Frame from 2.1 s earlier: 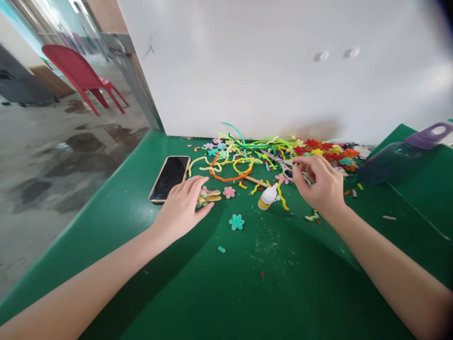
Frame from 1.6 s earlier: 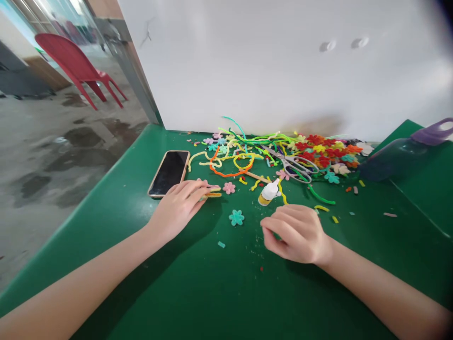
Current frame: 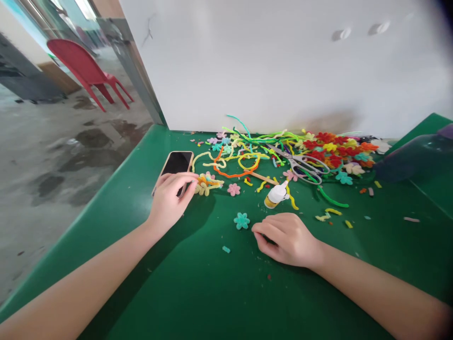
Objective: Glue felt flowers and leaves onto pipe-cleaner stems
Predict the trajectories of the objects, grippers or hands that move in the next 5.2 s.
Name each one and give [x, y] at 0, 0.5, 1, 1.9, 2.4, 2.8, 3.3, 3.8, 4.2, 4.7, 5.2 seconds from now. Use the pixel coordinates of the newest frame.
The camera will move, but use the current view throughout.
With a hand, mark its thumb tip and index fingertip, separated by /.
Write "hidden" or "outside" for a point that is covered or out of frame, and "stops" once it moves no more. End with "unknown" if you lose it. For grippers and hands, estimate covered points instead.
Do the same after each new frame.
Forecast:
white glue bottle with yellow label: [276, 195] [276, 195] [276, 195] [276, 195] [277, 195] [281, 189] [277, 185] [258, 173] [257, 181] [258, 187] [254, 186]
pale yellow pipe-cleaner leaf sprig: [204, 189] [204, 189] [211, 188] [203, 199] [222, 212] [229, 206] [227, 204] [223, 205] [218, 211] [223, 215] [224, 215]
left hand: [195, 183]/[197, 183] [216, 173]/[219, 158] [214, 191]/[212, 188] [211, 198]/[206, 197] [222, 217]/[225, 215] [228, 211]/[230, 209] [225, 210]/[227, 211] [225, 212]/[232, 205] [221, 206]/[227, 201] [225, 214]/[232, 211] [226, 217]/[231, 213]
right hand: [259, 231]/[256, 235] [260, 235]/[257, 239] [260, 236]/[258, 240] [276, 229]/[274, 230] [276, 203]/[293, 179] [277, 199]/[278, 183] [277, 184]/[276, 183] [254, 169]/[252, 167] [252, 179]/[250, 177] [248, 180]/[250, 188] [247, 178]/[251, 193]

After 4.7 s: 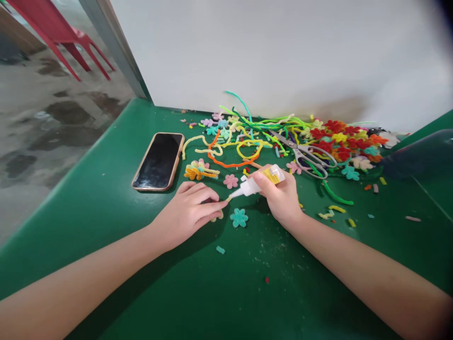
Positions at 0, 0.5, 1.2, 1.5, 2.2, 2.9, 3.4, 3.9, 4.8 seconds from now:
white glue bottle with yellow label: [260, 180] [254, 179] [254, 178] [253, 181] [251, 181] [251, 180] [252, 179] [254, 180] [236, 198]
left hand: [220, 210]/[228, 207] [221, 214]/[227, 209] [221, 214]/[226, 209] [221, 214]/[225, 210] [221, 214]/[225, 209] [220, 213]/[225, 211] [220, 211]/[225, 210] [220, 211]/[225, 209] [207, 198]/[209, 196]
right hand: [252, 173]/[251, 181] [249, 171]/[252, 187] [247, 177]/[243, 179] [246, 174]/[246, 187] [243, 174]/[250, 189] [243, 176]/[244, 185] [246, 172]/[255, 191] [249, 171]/[254, 189] [234, 211]/[237, 195]

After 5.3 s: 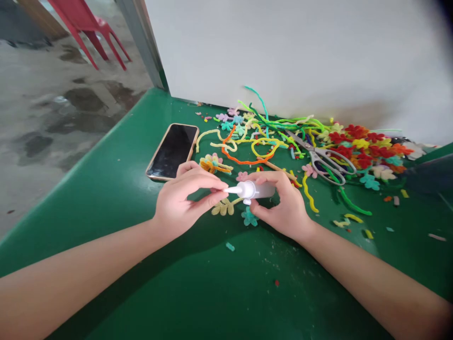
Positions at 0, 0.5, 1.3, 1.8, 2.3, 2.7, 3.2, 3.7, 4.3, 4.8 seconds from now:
white glue bottle with yellow label: [254, 190] [257, 186] [260, 182] [257, 188] [254, 196] [252, 190] [249, 187] [246, 189] [254, 195] [256, 194]
left hand: [224, 192]/[226, 191] [223, 189]/[226, 188] [213, 182]/[224, 180] [228, 195]/[230, 193] [226, 193]/[226, 194] [226, 197]/[230, 201] [216, 184]/[226, 188] [224, 194]/[231, 192] [226, 194]/[229, 199] [225, 194]/[229, 195]
right hand: [253, 201]/[256, 186] [258, 194]/[262, 185] [258, 192]/[266, 179] [257, 197]/[258, 185] [247, 200]/[254, 190] [250, 195]/[248, 185] [250, 195]/[244, 178] [250, 196]/[242, 178] [250, 200]/[242, 179] [250, 200]/[249, 187]

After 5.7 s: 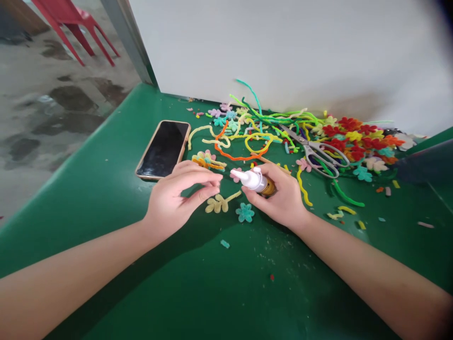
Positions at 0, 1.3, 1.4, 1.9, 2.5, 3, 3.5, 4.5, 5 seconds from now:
white glue bottle with yellow label: [256, 182] [252, 186] [253, 187] [249, 191] [249, 195] [247, 192] [247, 192] [247, 188] [249, 188]
left hand: [216, 188]/[221, 182] [220, 197]/[212, 197] [218, 196]/[210, 194] [220, 195]/[220, 186] [223, 197]/[225, 196] [213, 188]/[220, 187] [210, 187]/[216, 188] [212, 187]/[219, 185] [209, 185]/[215, 185]
right hand: [246, 189]/[251, 177] [246, 192]/[245, 178] [245, 193]/[245, 178] [245, 196]/[241, 182] [246, 197]/[242, 188] [238, 203]/[238, 183] [239, 199]/[238, 181] [239, 196]/[236, 179] [240, 198]/[243, 179]

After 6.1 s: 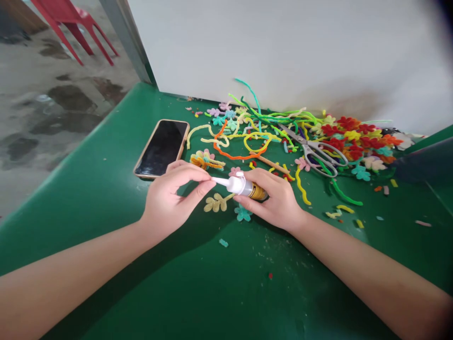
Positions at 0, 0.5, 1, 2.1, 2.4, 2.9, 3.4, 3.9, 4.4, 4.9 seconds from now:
left hand: [210, 183]/[211, 185] [194, 170]/[207, 183] [212, 199]/[231, 201] [212, 203]/[235, 205] [212, 201]/[233, 202] [211, 200]/[232, 204] [210, 201]/[234, 201] [209, 200]/[235, 203] [208, 201]/[234, 202] [210, 202]/[239, 205]
right hand: [236, 200]/[235, 178] [240, 191]/[240, 173] stops

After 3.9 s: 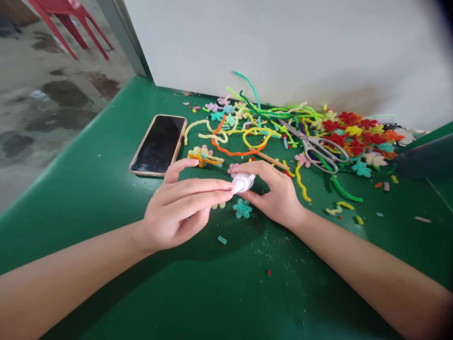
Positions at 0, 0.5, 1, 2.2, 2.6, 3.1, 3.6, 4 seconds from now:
left hand: [207, 197]/[233, 200] [206, 197]/[232, 199] [207, 198]/[237, 202] [208, 199]/[236, 202] [208, 200]/[236, 203] [210, 198]/[227, 204] [222, 201]/[222, 204] [217, 196]/[221, 200]

